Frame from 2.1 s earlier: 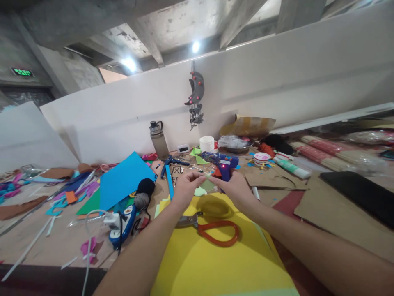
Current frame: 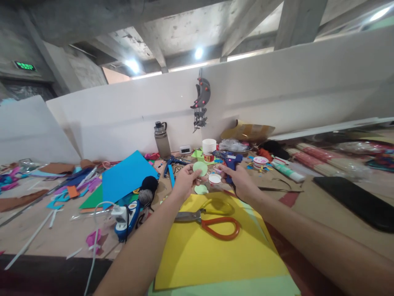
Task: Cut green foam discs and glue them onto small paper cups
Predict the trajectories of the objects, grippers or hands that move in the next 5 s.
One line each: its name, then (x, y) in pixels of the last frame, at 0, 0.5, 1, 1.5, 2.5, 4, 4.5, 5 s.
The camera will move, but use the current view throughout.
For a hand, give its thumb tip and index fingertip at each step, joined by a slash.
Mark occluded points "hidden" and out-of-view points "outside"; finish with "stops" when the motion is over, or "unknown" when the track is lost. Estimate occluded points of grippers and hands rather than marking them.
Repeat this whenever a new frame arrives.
blue hot glue gun: (230, 160) (223, 163) (227, 163) (225, 164) (233, 161) hidden (267, 170) (274, 172)
light green foam disc: (200, 169) (209, 173) (211, 176) (213, 175) (203, 170) (194, 171) stops
left hand: (204, 169)/(200, 167) (212, 176)/(212, 167) (219, 186)/(213, 168) (218, 187)/(216, 167) (204, 168)/(207, 168) (196, 167)/(194, 168) stops
right hand: (218, 164)/(224, 167) (210, 170)/(215, 169) (212, 173)/(217, 171) (211, 177)/(214, 171) (223, 165)/(225, 168) unknown

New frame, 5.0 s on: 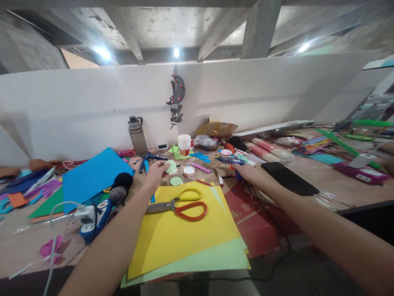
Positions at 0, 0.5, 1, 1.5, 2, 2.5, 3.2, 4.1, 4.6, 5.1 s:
blue hot glue gun: (235, 163) (234, 160) (232, 165) (230, 172) stops
light green foam disc: (171, 166) (171, 167) (172, 168) (168, 164) (172, 167) (190, 167) (189, 170) (147, 155) (131, 153) (153, 159)
scissors with red and yellow handles: (179, 206) (179, 206) (179, 206) (179, 206) (179, 206) (179, 206) (179, 206) (177, 209) (177, 172) (178, 175)
left hand: (172, 163)/(170, 163) (173, 163)/(171, 164) (174, 163)/(172, 164) (169, 159)/(167, 160) (172, 164)/(171, 164) (175, 164)/(176, 168) (175, 166)/(175, 169) (151, 153)/(148, 152) (137, 151)/(134, 150) (161, 159)/(157, 156)

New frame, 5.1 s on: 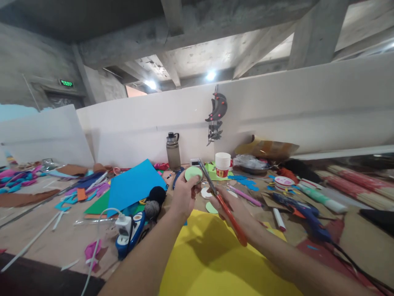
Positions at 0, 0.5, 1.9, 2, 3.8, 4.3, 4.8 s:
left hand: (203, 176)/(197, 171) (206, 179)/(201, 174) (207, 179)/(202, 177) (205, 176)/(201, 176) (206, 177)/(205, 179) stops
right hand: (208, 199)/(206, 189) (209, 196)/(205, 191) (211, 195)/(208, 197) (209, 196)/(208, 198) (210, 197)/(207, 195) (208, 200)/(210, 200) (210, 196)/(207, 195)

